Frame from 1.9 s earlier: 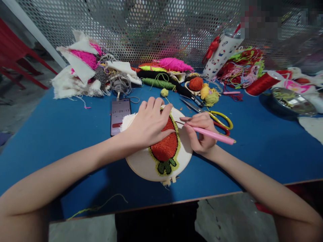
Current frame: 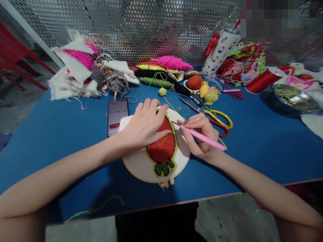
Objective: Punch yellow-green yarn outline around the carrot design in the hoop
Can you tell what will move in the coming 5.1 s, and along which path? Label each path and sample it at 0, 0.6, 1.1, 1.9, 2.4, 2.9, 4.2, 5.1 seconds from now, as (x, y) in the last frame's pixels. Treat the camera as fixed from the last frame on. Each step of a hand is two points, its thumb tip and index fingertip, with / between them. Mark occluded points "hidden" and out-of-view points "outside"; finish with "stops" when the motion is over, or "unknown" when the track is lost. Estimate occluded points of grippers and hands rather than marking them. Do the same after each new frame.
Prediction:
pink punch needle: (201, 137) (191, 132) (206, 132) (190, 133) (208, 132) (205, 131) (199, 130) (198, 130)
right hand: (183, 130)/(184, 130) (175, 128)/(174, 127) (184, 128)/(186, 126) (173, 127)/(172, 125) (185, 127)/(187, 127) (183, 126)/(184, 125) (180, 126)/(179, 123) (178, 126)/(177, 122)

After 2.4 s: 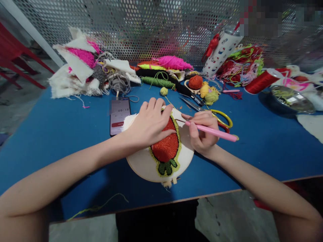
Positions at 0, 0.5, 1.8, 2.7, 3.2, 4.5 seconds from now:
pink punch needle: (210, 130) (208, 129) (202, 128) (201, 128) (212, 126) (206, 127)
right hand: (188, 125)/(190, 125) (186, 125)/(187, 123) (183, 124)/(183, 121) (181, 124)/(180, 121) (189, 124)/(189, 121) (184, 124)/(184, 120)

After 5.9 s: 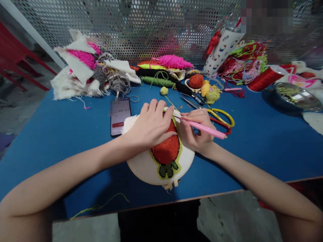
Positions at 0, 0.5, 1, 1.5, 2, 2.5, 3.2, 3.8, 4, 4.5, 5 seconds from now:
pink punch needle: (203, 128) (202, 128) (197, 130) (200, 125) (202, 128) (205, 129) (210, 129) (197, 123) (210, 127) (213, 125) (208, 117)
left hand: (174, 131)/(170, 109) (173, 132)/(168, 112) (174, 131)/(168, 111) (175, 132)/(171, 109) (175, 133)/(170, 113) (175, 133)/(172, 110) (176, 134)/(169, 115) (176, 134)/(170, 114) (176, 134)/(169, 115) (175, 135)/(170, 114) (176, 135)/(171, 113)
right hand: (182, 123)/(182, 120) (181, 124)/(181, 121) (178, 124)/(178, 122) (179, 122)/(177, 119) (181, 123)/(180, 121) (183, 123)/(183, 121) (188, 123)/(188, 123) (179, 121)/(179, 120) (187, 122)/(187, 121) (190, 121)/(190, 119) (182, 118)/(185, 118)

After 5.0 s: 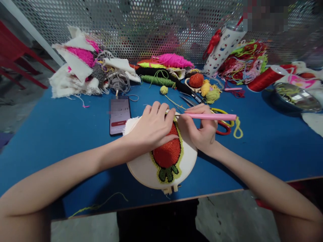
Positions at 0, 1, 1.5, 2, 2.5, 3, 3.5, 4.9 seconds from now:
pink punch needle: (208, 116) (212, 117) (198, 114) (217, 116) (210, 114) (209, 115) (214, 114) (213, 115)
left hand: (175, 134)/(171, 112) (168, 118)/(174, 107) (170, 120)/(177, 112) (169, 120)/(175, 113) (169, 121)/(175, 114) (169, 121)/(173, 111) stops
right hand: (182, 117)/(185, 117) (182, 115)/(184, 115) (177, 117)/(178, 118) (192, 115)/(192, 116) (186, 114)/(186, 117) (184, 117)/(183, 118) (190, 116)/(189, 116) (190, 116)/(188, 117)

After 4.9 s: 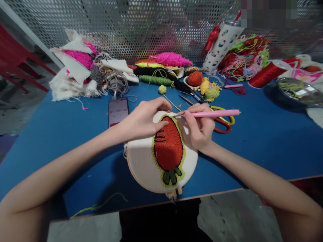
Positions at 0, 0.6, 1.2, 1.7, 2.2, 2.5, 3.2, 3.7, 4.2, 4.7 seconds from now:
pink punch needle: (210, 114) (211, 114) (201, 114) (195, 125) (197, 115) (207, 113) (209, 113) (194, 115) (210, 116) (205, 110)
right hand: (187, 115)/(186, 116) (186, 115)/(186, 115) (177, 115)/(178, 117) (172, 119)/(173, 121) (180, 116)/(179, 118) (188, 114)/(187, 115) (189, 113)/(188, 115) (174, 117)/(176, 120) (190, 114)/(190, 117) (186, 111)/(186, 116)

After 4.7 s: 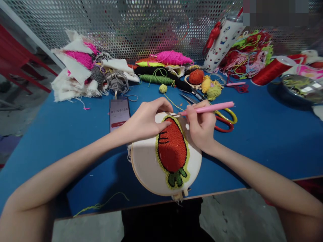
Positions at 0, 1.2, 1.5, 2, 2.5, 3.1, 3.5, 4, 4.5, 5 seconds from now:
pink punch needle: (207, 109) (210, 108) (212, 108) (204, 112) (203, 109) (211, 104) (207, 105) (206, 108) (204, 106) (210, 103)
embroidery hoop with carrot design: (166, 154) (169, 154) (169, 155) (168, 155) (170, 155) (170, 154) (170, 155) (172, 154) stops
right hand: (187, 110)/(187, 115) (185, 110)/(184, 115) (188, 109)/(187, 115) (179, 113)/(180, 118) (181, 114)/(179, 117) (191, 104)/(190, 112) (186, 108)/(186, 116) (180, 111)/(181, 117) (181, 111)/(181, 117) (188, 104)/(189, 113)

